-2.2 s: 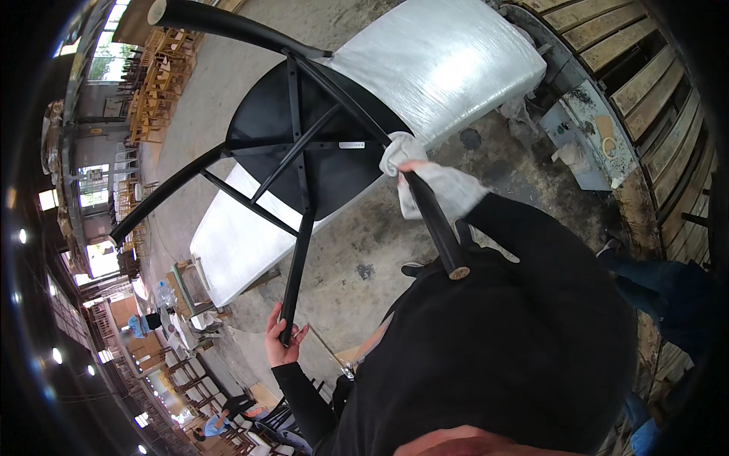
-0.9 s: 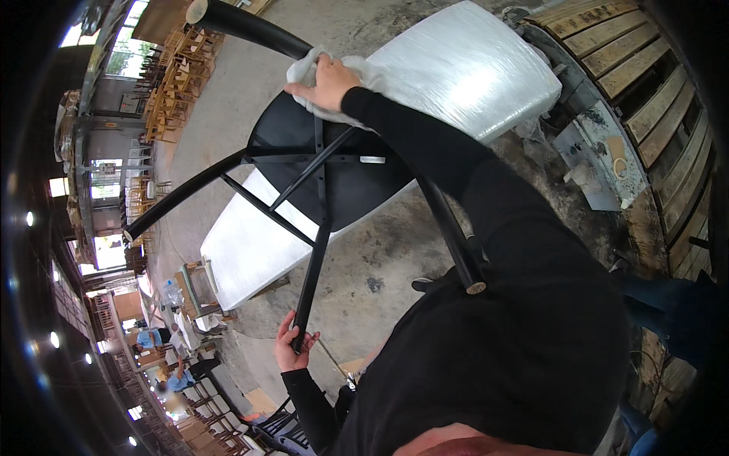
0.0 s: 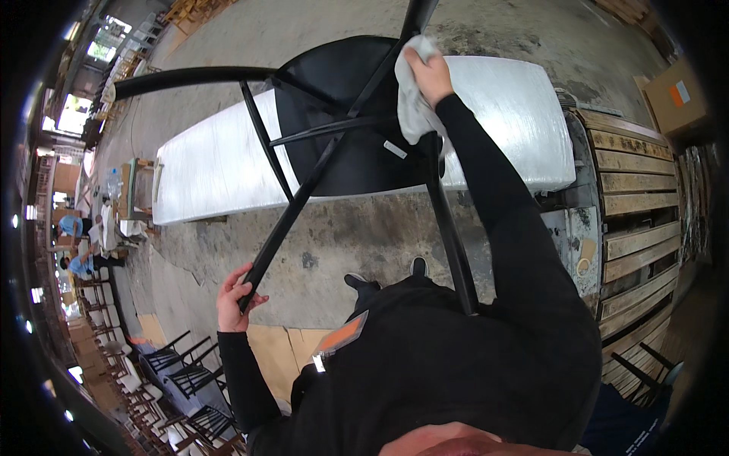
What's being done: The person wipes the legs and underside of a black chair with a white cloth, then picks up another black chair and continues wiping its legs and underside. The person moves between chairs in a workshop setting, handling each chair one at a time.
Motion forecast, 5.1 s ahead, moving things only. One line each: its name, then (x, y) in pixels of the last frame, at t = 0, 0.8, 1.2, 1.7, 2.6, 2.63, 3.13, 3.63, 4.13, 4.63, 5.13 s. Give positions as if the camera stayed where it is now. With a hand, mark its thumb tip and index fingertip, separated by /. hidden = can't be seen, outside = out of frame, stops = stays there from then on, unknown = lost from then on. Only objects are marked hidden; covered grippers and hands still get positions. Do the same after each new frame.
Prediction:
black wooden chair: (345, 120) (321, 131) (300, 127) (269, 144) (253, 163) (253, 164) (268, 146) (322, 125) (348, 119) (353, 116) (355, 116)
white cloth: (415, 91) (406, 107) (328, 128) (412, 122) (286, 189) (283, 197) (352, 115) (434, 175) (436, 177) (446, 192) (437, 197)
left hand: (247, 288)/(248, 266) (260, 284)/(264, 264) (264, 292)/(271, 272) (265, 292)/(270, 260) (265, 292)/(264, 264) (265, 292)/(264, 264) (264, 291)/(264, 262) (258, 291)/(262, 264) (248, 289)/(254, 263) (244, 285)/(250, 262) (242, 289)/(247, 267)
right hand: (408, 56)/(427, 54) (387, 122)/(396, 97) (292, 136)/(295, 129) (403, 119)/(401, 100) (272, 203)/(289, 190) (270, 212)/(289, 202) (376, 115)/(380, 100) (436, 201)/(442, 181) (443, 152)/(433, 153) (439, 178)/(429, 185) (436, 179)/(421, 184)

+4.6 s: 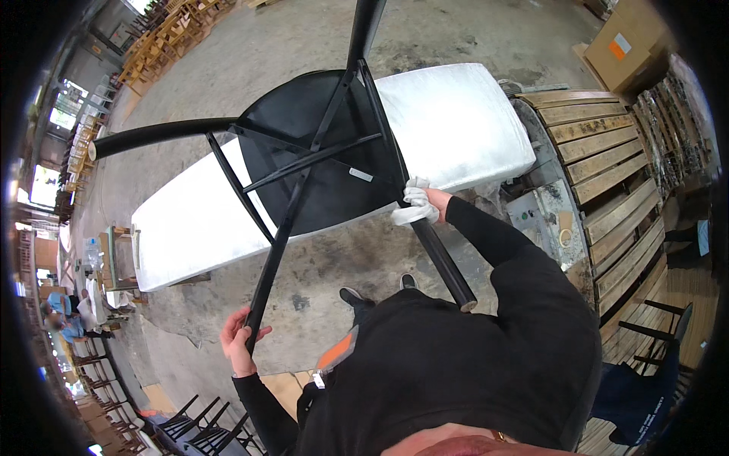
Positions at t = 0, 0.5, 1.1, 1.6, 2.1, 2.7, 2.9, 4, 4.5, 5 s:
white cloth: (416, 203) (409, 210) (437, 196) (366, 172) (359, 177) (337, 156) (342, 155) (330, 165) (350, 116) (344, 124)
left hand: (245, 331)/(246, 308) (244, 335)/(245, 313) (245, 332)/(245, 310) (264, 337)/(262, 310) (262, 340)/(267, 316) (263, 337)/(267, 314) (262, 337)/(267, 310) (253, 343)/(263, 319) stops
right hand: (406, 192)/(399, 200) (404, 193)/(391, 201) (419, 185)/(421, 184) (358, 164)/(382, 151) (366, 187)/(373, 167) (330, 171)/(336, 154) (325, 164)/(338, 147) (330, 173)/(337, 157) (329, 124)/(346, 108) (342, 135)/(347, 120)

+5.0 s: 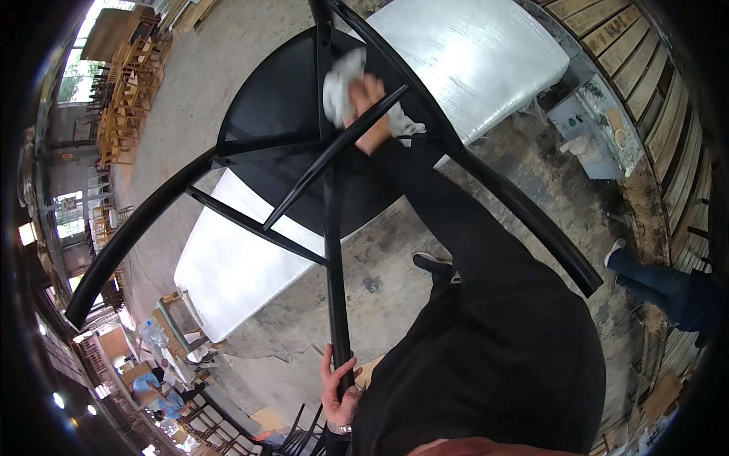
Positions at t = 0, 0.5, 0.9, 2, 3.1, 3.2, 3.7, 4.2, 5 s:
black wooden chair: (325, 137) (325, 143) (319, 151) (318, 154) (320, 146) (321, 152) (297, 172) (283, 184) (264, 198)
white cloth: (346, 91) (369, 146) (353, 175) (384, 177) (366, 190) (348, 219) (355, 169) (271, 120) (307, 128)
left hand: (353, 390)/(353, 362) (357, 390)/(356, 359) (359, 392)/(357, 361) (361, 396)/(359, 360) (357, 393)/(358, 360) (357, 393)/(356, 360) (364, 388)/(358, 357) (367, 380)/(356, 351) (362, 383)/(348, 353)
right hand: (350, 106)/(349, 86) (373, 172)/(357, 159) (333, 191)/(352, 171) (394, 160)/(405, 154) (362, 213)/(368, 193) (353, 232)/(348, 217) (363, 183)/(365, 165) (288, 139)/(275, 126) (314, 127)/(308, 122)

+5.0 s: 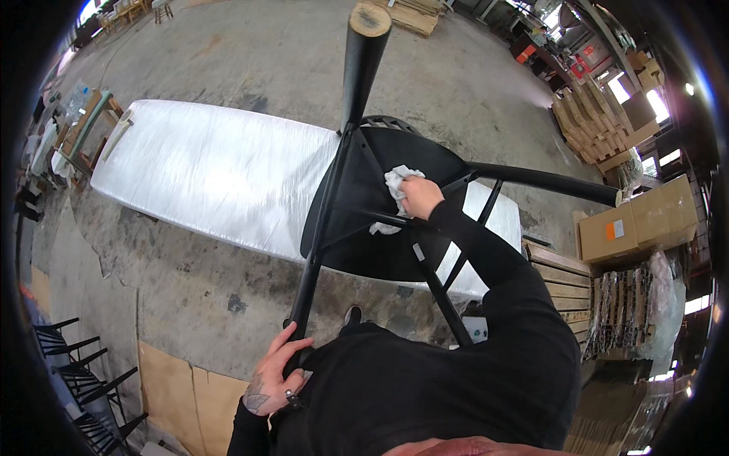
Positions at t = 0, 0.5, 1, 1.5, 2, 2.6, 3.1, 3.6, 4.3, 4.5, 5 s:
black wooden chair: (393, 205) (400, 210) (395, 211) (385, 215) (366, 228) (344, 242) (375, 216) (389, 215) (379, 214) (365, 219) (373, 213)
white cloth: (398, 192) (414, 187) (403, 183) (401, 190) (392, 175) (364, 204) (340, 234) (355, 216) (302, 237) (323, 203) (291, 254)
right hand: (402, 197)/(402, 190) (420, 199)/(424, 181) (406, 201)/(405, 189) (400, 184)/(400, 169) (402, 185)/(389, 176) (373, 196)/(369, 187) (342, 246)/(334, 240) (352, 239)/(357, 222) (315, 243)/(309, 240) (342, 211)/(337, 200) (297, 262)/(301, 256)

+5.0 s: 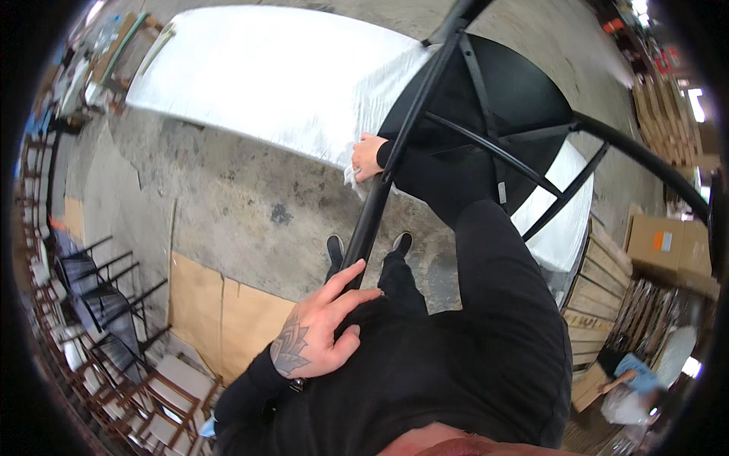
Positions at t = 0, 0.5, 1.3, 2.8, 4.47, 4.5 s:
black wooden chair: (484, 135) (508, 139) (513, 154) (517, 158) (601, 230) (602, 230)
white cloth: (354, 168) (434, 127) (446, 174) (486, 271) (572, 292) (573, 292)
left hand: (347, 334)/(373, 294) (342, 332)/(375, 298) (327, 312)/(361, 288) outside (692, 163)/(681, 167) (692, 163)/(681, 168)
right hand: (360, 178)/(365, 171) (440, 154)/(449, 137) (444, 197)/(455, 191) (501, 250)/(490, 253) (580, 287)/(571, 287) (581, 288)/(572, 287)

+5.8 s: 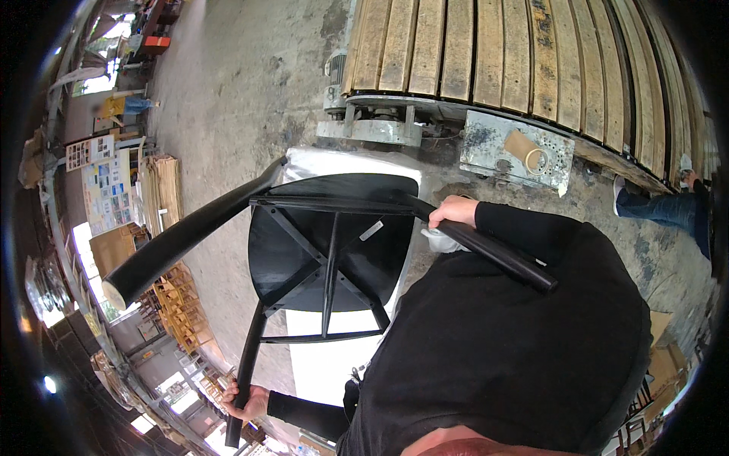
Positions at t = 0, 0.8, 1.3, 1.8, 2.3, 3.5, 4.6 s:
black wooden chair: (330, 251) (328, 253) (327, 256) (318, 271) (318, 271) hidden hidden
white cloth: (442, 239) (440, 236) (460, 220) (478, 349) (479, 419) hidden (580, 433)
left hand: (220, 403)/(228, 398) (222, 401)/(230, 395) (229, 367)/(224, 367) (392, 440)/(398, 434) (488, 413)/(478, 399) (587, 429)/(586, 427) (627, 414)/(628, 402)
right hand: (429, 224)/(434, 226) (429, 220)/(433, 223) (438, 187)/(434, 200) (488, 268)/(493, 252) (492, 420)/(486, 419) (478, 413)/(470, 412) (582, 434)/(580, 431)

